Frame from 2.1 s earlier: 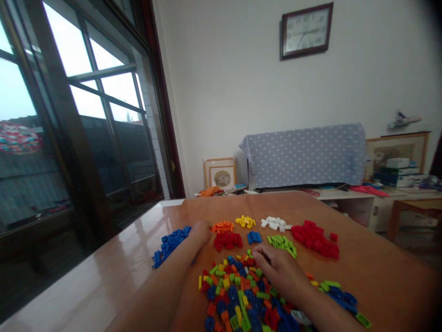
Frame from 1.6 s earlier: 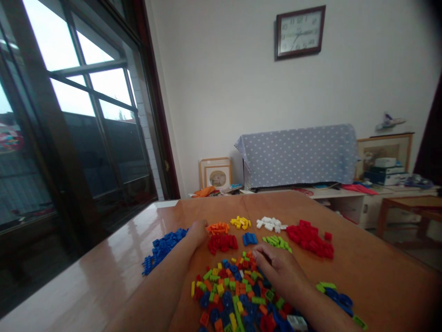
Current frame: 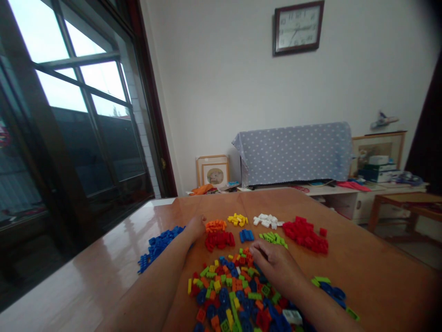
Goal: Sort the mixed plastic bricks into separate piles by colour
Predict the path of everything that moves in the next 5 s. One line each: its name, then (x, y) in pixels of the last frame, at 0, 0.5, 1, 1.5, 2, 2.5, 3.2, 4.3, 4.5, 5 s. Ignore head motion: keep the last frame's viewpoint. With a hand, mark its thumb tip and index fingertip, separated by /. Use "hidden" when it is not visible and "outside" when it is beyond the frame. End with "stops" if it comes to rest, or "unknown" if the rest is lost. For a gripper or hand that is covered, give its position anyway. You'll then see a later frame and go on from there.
left hand: (201, 225)/(205, 220) (209, 230)/(213, 231) (247, 257)/(259, 255) (239, 279)/(250, 283) (225, 269)/(235, 269) (240, 281)/(243, 275) (240, 270)/(242, 271) (241, 257)/(237, 254) (240, 258)/(237, 257) (243, 262)/(242, 261)
right hand: (254, 249)/(255, 259) (256, 247)/(256, 256) (270, 235)/(268, 242) (265, 250)/(262, 253) (261, 260)/(261, 264) (249, 270)/(249, 272) (253, 265)/(249, 264) (243, 260)/(239, 251) (241, 265)/(238, 256) (243, 262)/(241, 258)

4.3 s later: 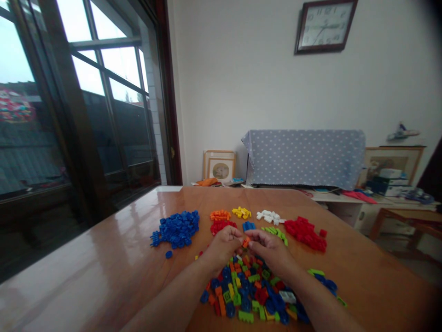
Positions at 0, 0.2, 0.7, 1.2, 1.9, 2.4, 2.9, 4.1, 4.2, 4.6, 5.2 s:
left hand: (246, 240)/(242, 239) (246, 241)/(242, 240) (248, 244)/(246, 244) (245, 240)/(246, 241) (246, 248)/(245, 246) (242, 241)/(239, 238) (219, 208)/(217, 209) unknown
right hand: (248, 243)/(244, 236) (247, 247)/(244, 240) (248, 245)/(246, 242) (248, 249)/(245, 244) (248, 252)/(244, 249) (245, 251)/(239, 236) (250, 245)/(244, 241) (252, 241)/(249, 248) stops

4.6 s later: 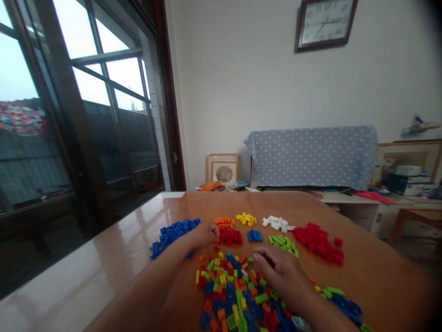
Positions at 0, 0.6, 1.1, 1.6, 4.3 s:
left hand: (216, 242)/(218, 241) (216, 240)/(219, 239) (201, 258)/(202, 258) unknown

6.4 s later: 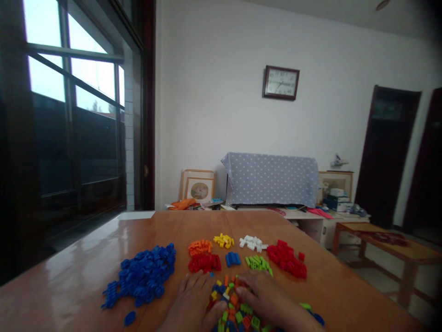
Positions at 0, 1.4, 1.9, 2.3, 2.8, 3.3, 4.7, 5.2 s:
pile of mixed plastic bricks: (235, 306) outside outside outside stops
left hand: (223, 306)/(219, 282) (220, 302)/(222, 278) outside/(228, 302) (222, 318)/(220, 311) (215, 304)/(217, 309) (210, 301)/(216, 302) stops
right hand: (240, 290)/(240, 291) (250, 280)/(241, 267) (249, 292)/(237, 290) (256, 280)/(246, 275) (271, 274)/(268, 277) (278, 276)/(280, 284) (259, 285)/(253, 287) (269, 289)/(273, 292)

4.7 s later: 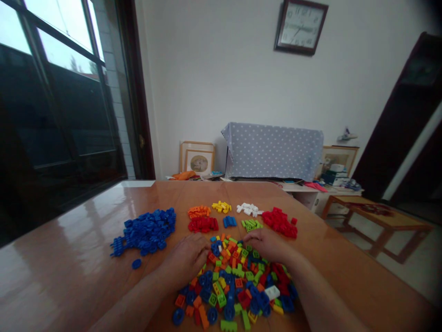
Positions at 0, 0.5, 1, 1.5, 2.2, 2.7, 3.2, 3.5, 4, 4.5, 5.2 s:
small lime green brick: hidden hidden hidden hidden (258, 236) (262, 226) hidden hidden hidden hidden hidden
right hand: (252, 241)/(245, 243) (260, 245)/(263, 247) (260, 243)/(263, 247) (256, 247)/(256, 248) (258, 239)/(260, 242) (264, 227)/(261, 227) (251, 235)/(245, 232) (253, 233)/(249, 230) (255, 237)/(253, 236) (259, 244)/(258, 242) (255, 239)/(252, 239)

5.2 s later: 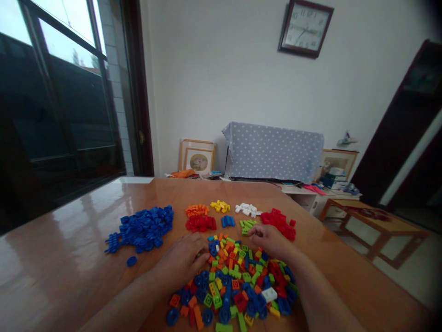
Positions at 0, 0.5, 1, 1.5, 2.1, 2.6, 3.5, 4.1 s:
small lime green brick: (249, 233) (255, 227) (259, 226) hidden hidden hidden hidden hidden
small lime green brick: hidden hidden hidden (241, 251) (259, 227) (259, 229) hidden hidden
left hand: (208, 255)/(208, 257) (208, 255)/(208, 258) (210, 255)/(208, 258) (216, 287)/(219, 248) (217, 290)/(219, 251) (216, 289)/(219, 250) (215, 289)/(219, 251) (218, 289)/(223, 251)
right hand: (254, 239)/(250, 239) (256, 232)/(256, 232) (261, 227)/(259, 226) (244, 255)/(245, 251) (260, 227)/(258, 226) (263, 232)/(263, 235) (256, 243)/(253, 244) (239, 251)/(225, 245)

